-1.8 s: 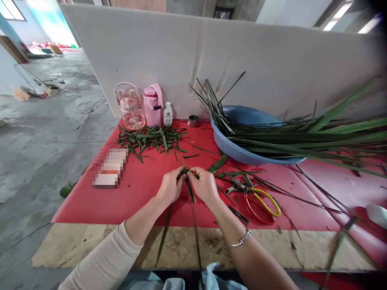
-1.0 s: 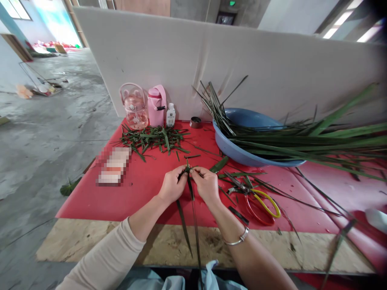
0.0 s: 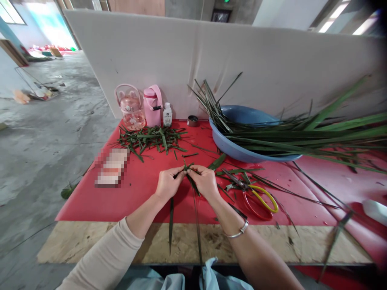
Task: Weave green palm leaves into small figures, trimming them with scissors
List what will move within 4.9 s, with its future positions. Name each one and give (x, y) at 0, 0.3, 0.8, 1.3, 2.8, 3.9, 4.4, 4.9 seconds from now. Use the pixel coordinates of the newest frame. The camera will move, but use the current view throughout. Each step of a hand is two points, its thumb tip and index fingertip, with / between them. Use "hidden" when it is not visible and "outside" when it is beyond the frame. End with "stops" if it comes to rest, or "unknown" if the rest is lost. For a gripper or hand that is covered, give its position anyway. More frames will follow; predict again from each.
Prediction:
woven palm leaf figure with long stem: (187, 169) (176, 163) (198, 165) (185, 172) (186, 169) (189, 168) (184, 170) (186, 175)
left hand: (185, 171)/(187, 167) (176, 164)/(176, 159) (180, 166)/(180, 161) (176, 164)/(178, 162) (184, 169)/(183, 168) (189, 172)/(188, 166) (187, 170)/(182, 165) (188, 172)/(185, 169)
right hand: (188, 170)/(186, 170) (209, 163)/(200, 158) (206, 167)/(203, 163) (190, 172)/(188, 169) (189, 170)/(191, 168) (192, 167)/(192, 169) (195, 168)/(197, 163) (188, 176)/(185, 175)

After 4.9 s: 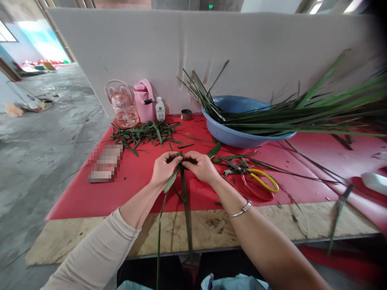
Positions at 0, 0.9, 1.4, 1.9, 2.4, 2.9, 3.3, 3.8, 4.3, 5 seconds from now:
woven palm leaf figure with long stem: (181, 162) (185, 164) (186, 167) (186, 168) (185, 163) (180, 156) (178, 156) (179, 157) (178, 155) (183, 160)
left hand: (184, 157)/(180, 156) (184, 161)/(182, 161) (185, 165)/(184, 165) (187, 165)/(183, 164) (187, 161)/(182, 160) (179, 156)/(178, 153) (175, 156)/(177, 154) (177, 155)/(177, 155) (178, 152)/(179, 153) (182, 158)/(180, 156)
right hand: (183, 162)/(181, 161) (189, 162)/(182, 158) (187, 162)/(183, 160) (187, 166)/(186, 166) (191, 154)/(188, 150) (185, 158)/(183, 153) (186, 159)/(183, 151) (183, 160)/(180, 156) (184, 153)/(181, 153) (184, 154)/(184, 157)

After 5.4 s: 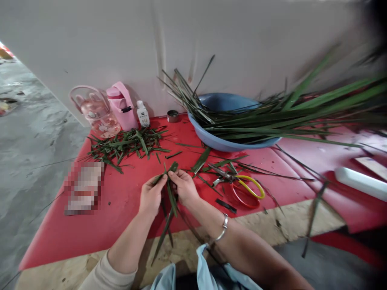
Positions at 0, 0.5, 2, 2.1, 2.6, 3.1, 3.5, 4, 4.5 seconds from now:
woven palm leaf figure with long stem: (168, 174) (157, 168) (154, 172) stops
short wide green leaf piece: (201, 160) (203, 161) (179, 176) (180, 173) (180, 177) (176, 169) (179, 170) (179, 180) (187, 172)
left hand: (167, 177)/(167, 175) (154, 167)/(151, 164) (186, 190)/(185, 186) (185, 189)/(184, 185) (182, 187)/(180, 179) (186, 189)/(185, 185) (185, 188)/(182, 183) (186, 192)/(183, 189) (188, 192)/(187, 186)
right hand: (169, 172)/(172, 179) (197, 178)/(196, 166) (191, 201)/(180, 202) (194, 198)/(183, 194) (201, 188)/(197, 173) (188, 192)/(186, 192) (185, 191)/(192, 185) (193, 197)/(182, 198) (192, 189)/(187, 190)

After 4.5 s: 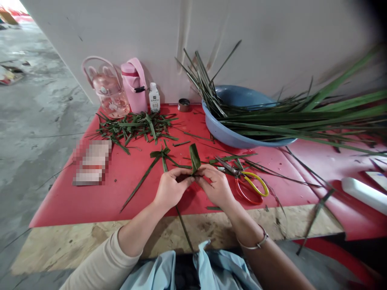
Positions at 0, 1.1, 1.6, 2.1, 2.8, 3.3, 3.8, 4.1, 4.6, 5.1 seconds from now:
short wide green leaf piece: (195, 160) (173, 159) (175, 163) (162, 173) (176, 181) (181, 162) (188, 161) (189, 164) (182, 157) (174, 154)
scissors with red and yellow handles: (246, 180) (246, 180) (249, 181) (221, 211) (219, 203) (222, 199) (230, 176) (224, 172) (227, 170) (227, 170)
left hand: (195, 179)/(194, 173) (188, 171)/(184, 168) (186, 166)/(182, 164) (190, 160)/(180, 165) (204, 169)/(193, 175) (205, 161)/(199, 159) (201, 171)/(195, 167) (196, 174)/(192, 167) (187, 167)/(184, 162) (184, 166)/(179, 167)
right hand: (198, 176)/(193, 176) (203, 171)/(204, 160) (244, 182)/(245, 166) (209, 202)/(205, 189) (209, 193)/(208, 186) (211, 190)/(209, 192) (225, 183)/(225, 172) (227, 178)/(222, 173) (194, 178)/(189, 172) (193, 172)/(193, 172)

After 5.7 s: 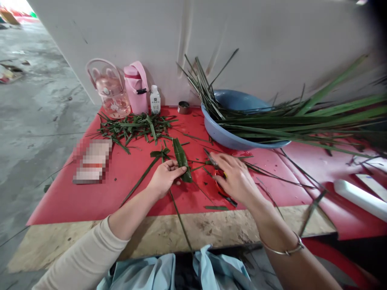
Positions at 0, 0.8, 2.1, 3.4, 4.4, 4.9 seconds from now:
short wide green leaf piece: (182, 160) (176, 150) (188, 168) (180, 157) (185, 157) (178, 160)
scissors with red and yellow handles: (219, 172) (227, 173) stops
left hand: (187, 167)/(182, 167) (186, 171)/(184, 162) (182, 174)/(187, 172) (186, 174)/(186, 177) (185, 176)/(185, 176) (183, 173)/(180, 173)
right hand: (214, 175)/(209, 157) (186, 167)/(193, 162) (187, 171)/(193, 164) (189, 170)/(190, 169) (188, 172)/(187, 173) (189, 174)/(184, 173)

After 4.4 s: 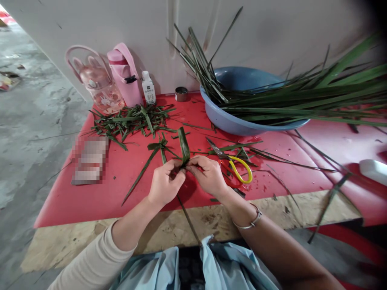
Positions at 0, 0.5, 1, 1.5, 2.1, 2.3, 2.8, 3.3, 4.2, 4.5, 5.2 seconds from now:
short wide green leaf piece: (184, 150) (176, 153) (176, 154) (188, 145) (193, 151) (189, 151) (188, 151) (192, 158) (184, 161) (181, 163) (182, 164)
scissors with red and yellow handles: (233, 164) (233, 164) (233, 164) (233, 164) (228, 164) (237, 161) (220, 204) (206, 198) (217, 196) (210, 206) (210, 203)
left hand: (184, 171)/(185, 170) (183, 167)/(180, 167) (182, 168)/(182, 168) (185, 163)/(184, 161) (182, 161)/(174, 147) (180, 161)/(172, 147) (177, 160)/(168, 148) (181, 164)/(172, 160) (185, 165)/(177, 153) (180, 163)/(171, 152) (183, 166)/(172, 163)
right hand: (189, 166)/(188, 167) (189, 168)/(184, 167) (188, 168)/(183, 169) (188, 165)/(185, 167) (228, 171)/(229, 158) (228, 167)/(237, 154) (212, 206)/(207, 186) (193, 194)/(194, 190) (208, 201)/(202, 194) (206, 212)/(200, 209) (199, 198)/(194, 186)

